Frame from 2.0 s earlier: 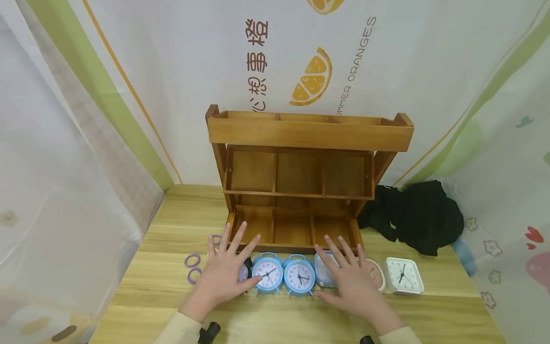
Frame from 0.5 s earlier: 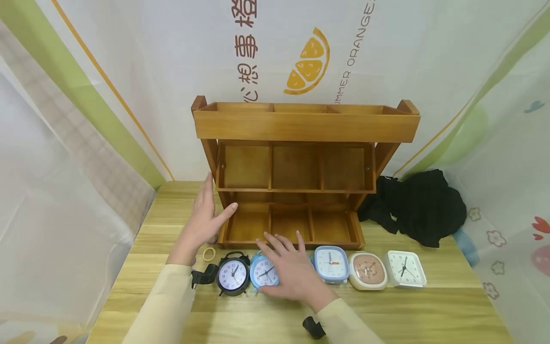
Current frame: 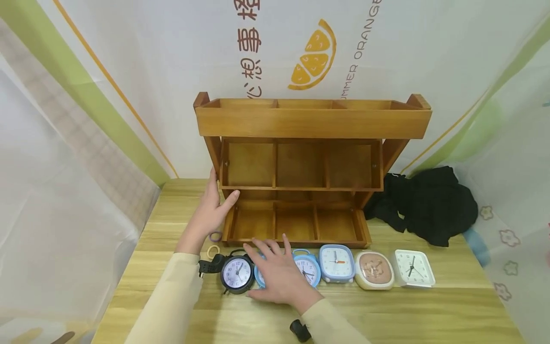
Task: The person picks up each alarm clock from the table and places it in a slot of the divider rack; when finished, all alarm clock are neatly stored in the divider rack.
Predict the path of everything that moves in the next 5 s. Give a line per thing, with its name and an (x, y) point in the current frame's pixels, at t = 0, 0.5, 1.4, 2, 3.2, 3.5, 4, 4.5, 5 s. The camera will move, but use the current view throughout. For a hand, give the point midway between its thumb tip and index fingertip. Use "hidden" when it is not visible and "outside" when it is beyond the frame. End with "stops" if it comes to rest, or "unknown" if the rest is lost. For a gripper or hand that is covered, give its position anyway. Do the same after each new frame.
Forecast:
black round alarm clock: (237, 272) (237, 272) (235, 273) (236, 273) (248, 242) (252, 235) (252, 225) (252, 218) (251, 221)
right hand: (242, 271) (233, 275) (232, 276) (232, 276) (245, 245) (250, 237) (250, 228) (250, 220) (249, 222)

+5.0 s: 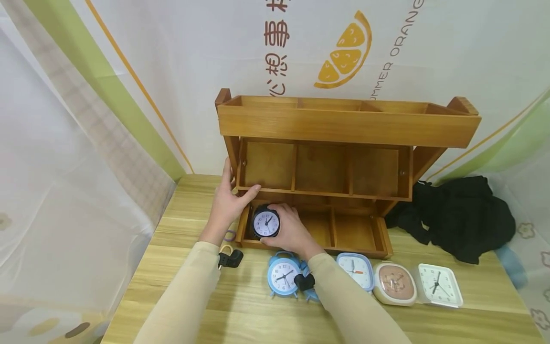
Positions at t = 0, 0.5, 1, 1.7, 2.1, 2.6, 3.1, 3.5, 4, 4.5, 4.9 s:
blue twin-bell alarm clock: (284, 275) (284, 275) (284, 275) (284, 275) (284, 275) (285, 279) (284, 278) (283, 277) (282, 275) (283, 274) (291, 255)
right hand: (264, 224) (265, 225) (264, 227) (271, 236) (271, 262) (277, 278) (277, 280) (276, 279) (275, 277) (277, 276) (284, 256)

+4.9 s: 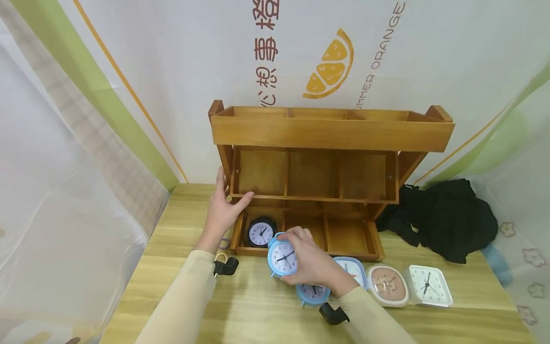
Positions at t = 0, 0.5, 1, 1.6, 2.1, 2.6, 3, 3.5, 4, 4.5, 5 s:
blue twin-bell alarm clock: (284, 257) (297, 237) (303, 231) (306, 232) stops
right hand: (278, 260) (293, 240) (299, 234) (301, 235) (301, 235) (301, 236) (303, 232) (305, 246) (308, 258) (309, 279) (308, 285)

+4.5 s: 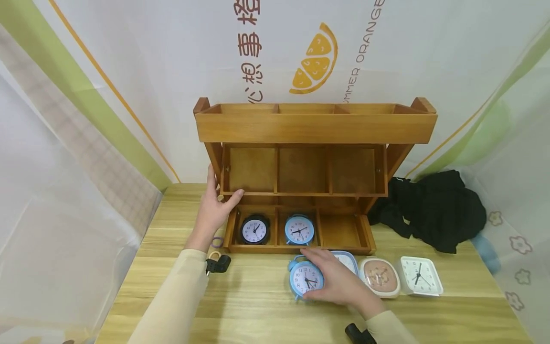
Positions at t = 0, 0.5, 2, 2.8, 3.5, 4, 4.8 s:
blue twin-bell alarm clock: (306, 279) (305, 279) (304, 279) (313, 264) (331, 245) (345, 225) (343, 228)
right hand: (301, 274) (301, 281) (298, 282) (307, 267) (326, 247) (340, 228) (339, 229)

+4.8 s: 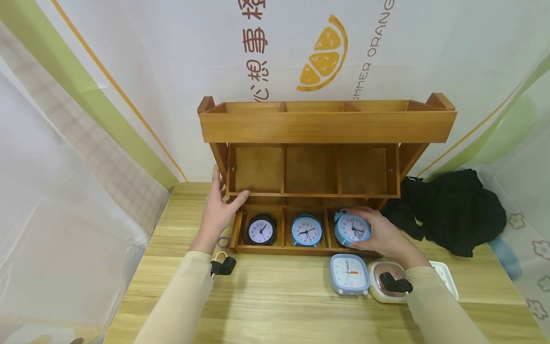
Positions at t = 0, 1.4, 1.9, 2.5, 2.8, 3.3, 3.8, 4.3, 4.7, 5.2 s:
light blue square alarm clock: (349, 274) (349, 274) (349, 274) (350, 274) (349, 274) (341, 280) (339, 282) (338, 274) (335, 245) (313, 209)
right hand: (348, 230) (346, 234) (343, 247) (342, 276) (341, 276) (332, 281) (331, 283) (331, 275) (328, 247) (305, 212)

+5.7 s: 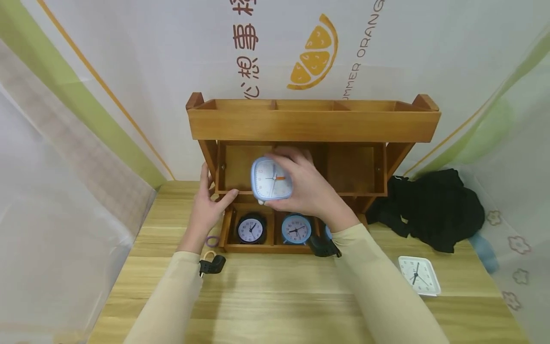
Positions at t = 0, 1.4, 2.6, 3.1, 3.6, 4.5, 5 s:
light blue square alarm clock: (272, 179) (246, 169) stops
right hand: (265, 181) (239, 168) (271, 215) (307, 256) (338, 268) (364, 280) (364, 281)

